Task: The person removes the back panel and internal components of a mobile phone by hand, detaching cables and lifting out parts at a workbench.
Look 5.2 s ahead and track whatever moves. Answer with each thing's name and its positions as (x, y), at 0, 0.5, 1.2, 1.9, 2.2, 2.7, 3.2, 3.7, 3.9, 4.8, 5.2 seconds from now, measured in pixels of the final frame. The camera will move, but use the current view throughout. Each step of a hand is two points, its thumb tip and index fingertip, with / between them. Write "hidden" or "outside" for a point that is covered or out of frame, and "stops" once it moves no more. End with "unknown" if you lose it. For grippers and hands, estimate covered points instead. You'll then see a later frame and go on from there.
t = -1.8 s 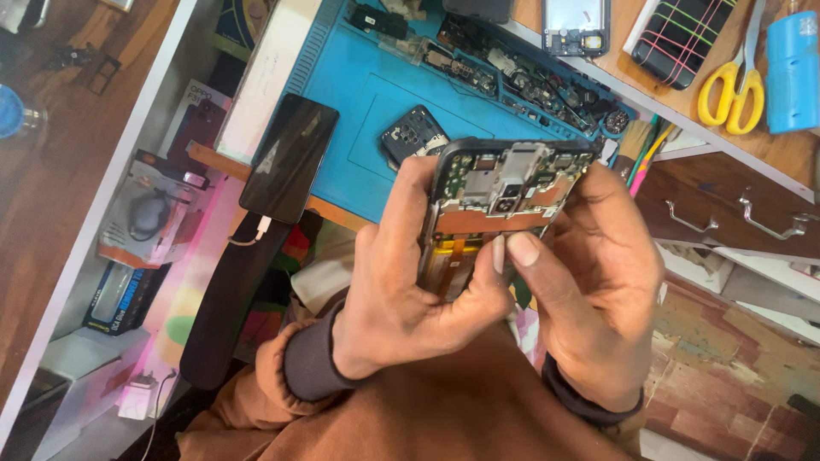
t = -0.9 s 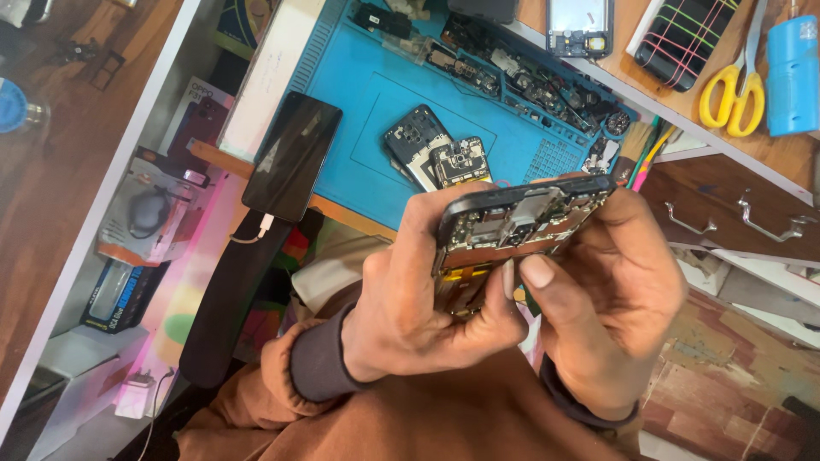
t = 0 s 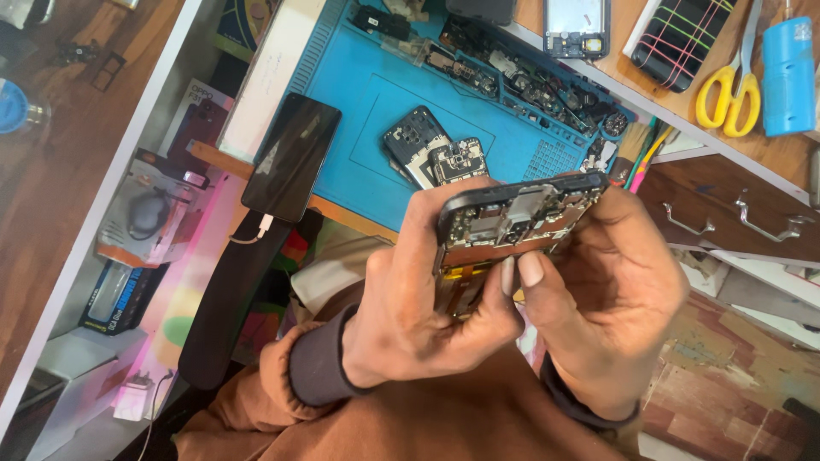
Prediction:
opened smartphone with exposed circuitry: (502, 252) (501, 249) (503, 240) (498, 243) (501, 237) (403, 163) (417, 179) (416, 182) (415, 182) (461, 208) (449, 199)
orange flex ribbon cable: hidden hidden hidden hidden hidden (467, 210) (483, 211) (479, 216) (476, 218) (524, 230) (507, 243)
left hand: (507, 270)/(473, 189) (507, 266)/(478, 186) (501, 262)/(487, 169) (494, 268)/(478, 174) (495, 267)/(482, 170) (436, 172)/(375, 107) (455, 195)/(367, 107) (455, 191)/(359, 104) (447, 198)/(373, 112) (491, 220)/(441, 122) (476, 211)/(438, 132)
right hand: (532, 268)/(563, 182) (524, 257)/(557, 189) (523, 248)/(553, 179) (531, 254)/(556, 174) (520, 225)/(545, 154) (500, 251)/(518, 231) (507, 237)/(523, 221) (498, 236)/(508, 221) (509, 242)/(528, 216) (524, 240)/(554, 177) (519, 254)/(526, 225)

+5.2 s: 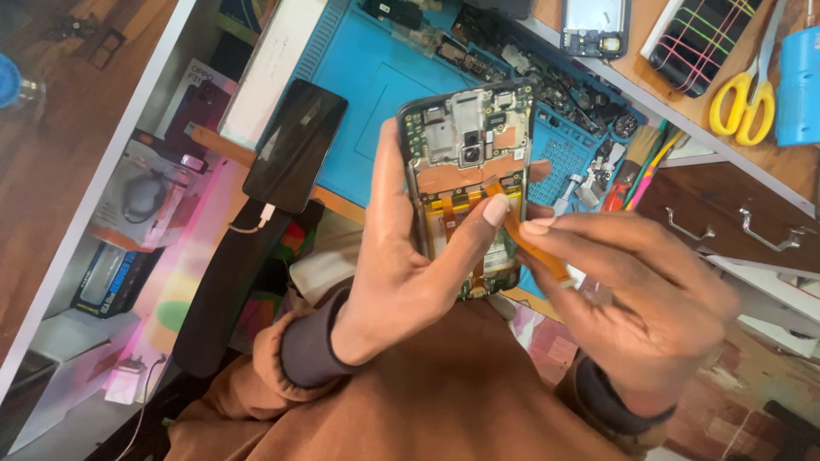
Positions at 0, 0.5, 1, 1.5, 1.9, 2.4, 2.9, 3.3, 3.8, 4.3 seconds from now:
opened smartphone with exposed circuitry: (468, 190) (481, 191) (473, 182) (449, 167) (443, 162) (463, 167) (485, 182) (482, 189) (482, 182) (487, 188)
orange flex ribbon cable: (525, 238) (511, 238) (512, 229) (506, 210) (503, 205) (520, 214) (539, 224) (525, 214) (514, 211) (518, 226)
left hand: (495, 204)/(460, 119) (497, 202)/(477, 118) (500, 188)/(467, 115) (479, 171)/(445, 105) (475, 168)/(440, 103) (444, 145)/(452, 86) (524, 224)/(451, 63) (523, 254)/(455, 87) (511, 227)/(448, 63) (501, 225)/(459, 78)
right hand: (535, 250)/(546, 220) (531, 234)/(525, 190) (517, 213)/(527, 176) (527, 241)/(542, 223) (515, 253)/(542, 216) (696, 237)/(697, 186) (534, 186)/(539, 155) (540, 181)/(542, 166) (520, 187)/(538, 144) (518, 192)/(555, 111)

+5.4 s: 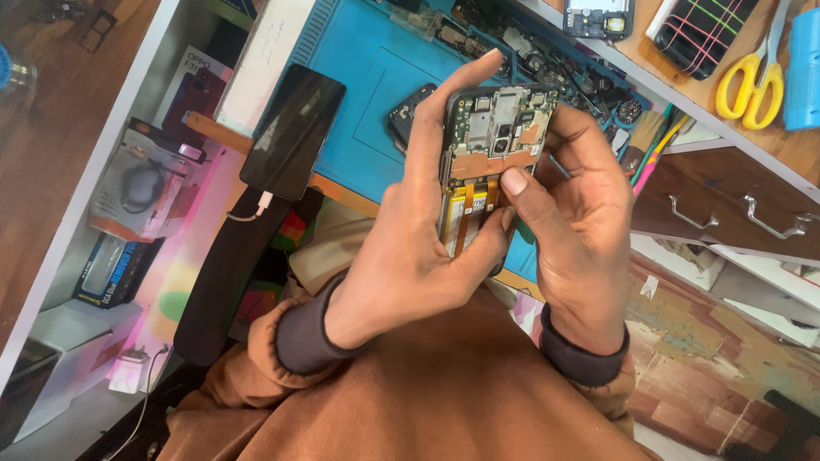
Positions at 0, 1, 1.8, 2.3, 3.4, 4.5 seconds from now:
opened smartphone with exposed circuitry: (488, 179) (495, 188) (495, 193) (502, 204) (474, 180) (477, 182)
orange flex ribbon cable: hidden hidden (516, 244) hidden (505, 218) (502, 215)
left hand: (499, 210)/(465, 52) (503, 222)/(474, 75) (497, 221)/(478, 63) (503, 229)/(486, 93) (499, 219)/(434, 43) (491, 222)/(425, 58)
right hand: (510, 176)/(526, 113) (520, 187)/(535, 126) (528, 209)/(543, 134) (525, 208)/(554, 142) (495, 167)/(498, 102) (500, 178)/(508, 109)

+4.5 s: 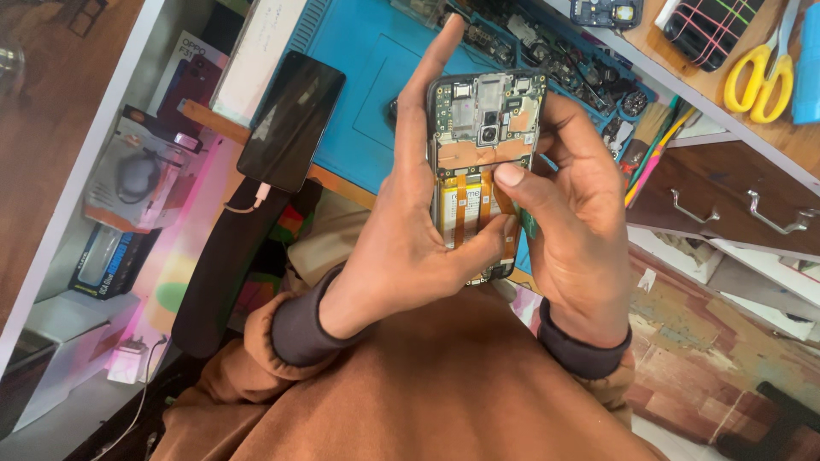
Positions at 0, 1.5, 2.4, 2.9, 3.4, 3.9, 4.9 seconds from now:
opened smartphone with exposed circuitry: (482, 174) (431, 140) (498, 183) (494, 184) (496, 192) (489, 183) (492, 182)
orange flex ribbon cable: (507, 209) (488, 173) (499, 222) (500, 215) (502, 207) (506, 212) (503, 216)
left hand: (495, 215)/(430, 44) (477, 160)/(369, 12) (539, 234)/(448, 48) (526, 204)/(449, 38) (524, 213)/(462, 44) (528, 215)/(451, 42) (526, 212)/(471, 71)
right hand: (505, 170)/(515, 99) (498, 229)/(518, 201) (557, 228)/(564, 201) (562, 185)/(565, 158) (532, 181)/(529, 135) (539, 184)/(566, 98) (518, 189)/(530, 124)

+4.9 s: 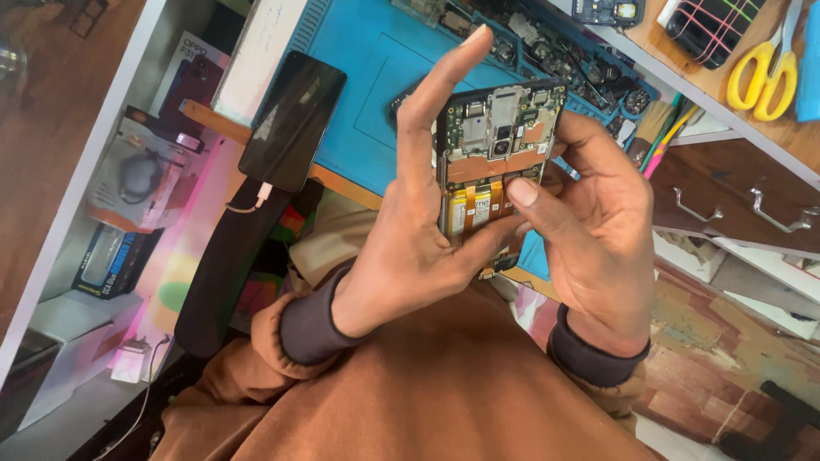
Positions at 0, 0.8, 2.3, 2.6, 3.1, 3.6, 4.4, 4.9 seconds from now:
opened smartphone with exposed circuitry: (493, 181) (498, 183) (488, 186) (493, 184) (486, 186) (496, 203) (498, 185) (502, 188)
left hand: (528, 211)/(472, 69) (522, 214)/(467, 78) (502, 221)/(465, 89) (486, 216)/(473, 77) (492, 197)/(455, 78) (508, 212)/(472, 122) (492, 197)/(462, 66) (493, 203)/(471, 78)
right hand: (520, 188)/(532, 123) (518, 180)/(530, 133) (514, 180)/(525, 136) (518, 177)/(530, 130) (520, 196)/(531, 120) (528, 200)/(541, 162) (533, 191)/(537, 128) (531, 190)/(538, 136)

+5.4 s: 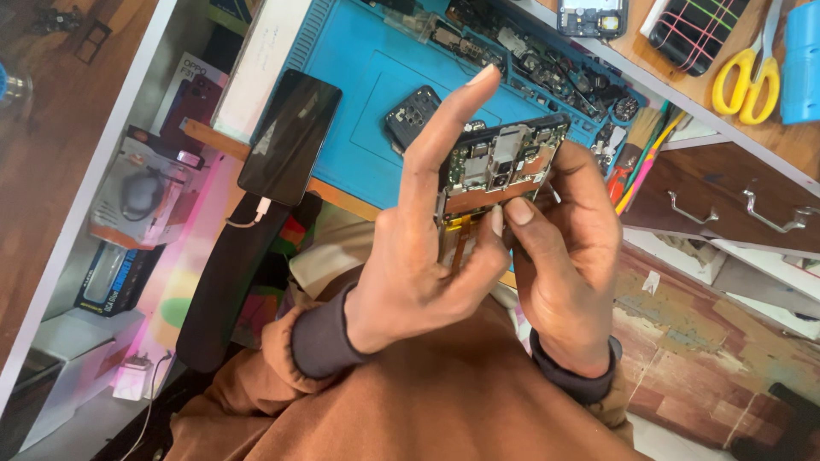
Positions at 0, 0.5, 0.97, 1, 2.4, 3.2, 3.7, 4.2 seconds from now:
opened smartphone with exposed circuitry: (492, 204) (497, 208) (491, 207) (491, 207) (495, 213) (494, 206) (478, 190) (436, 155)
orange flex ribbon cable: hidden hidden hidden hidden hidden (506, 251) (505, 242) (495, 203)
left hand: (484, 215)/(457, 99) (488, 218)/(464, 106) (494, 215)/(460, 109) (496, 214)/(460, 109) (489, 222)/(464, 116) (471, 228)/(458, 93) (491, 202)/(424, 46) (488, 176)/(323, 38)
right hand: (518, 203)/(529, 155) (520, 213)/(533, 169) (515, 208)/(529, 163) (514, 208)/(530, 162) (517, 215)/(538, 160) (513, 202)/(522, 152) (537, 194)/(543, 110) (527, 257)/(530, 188)

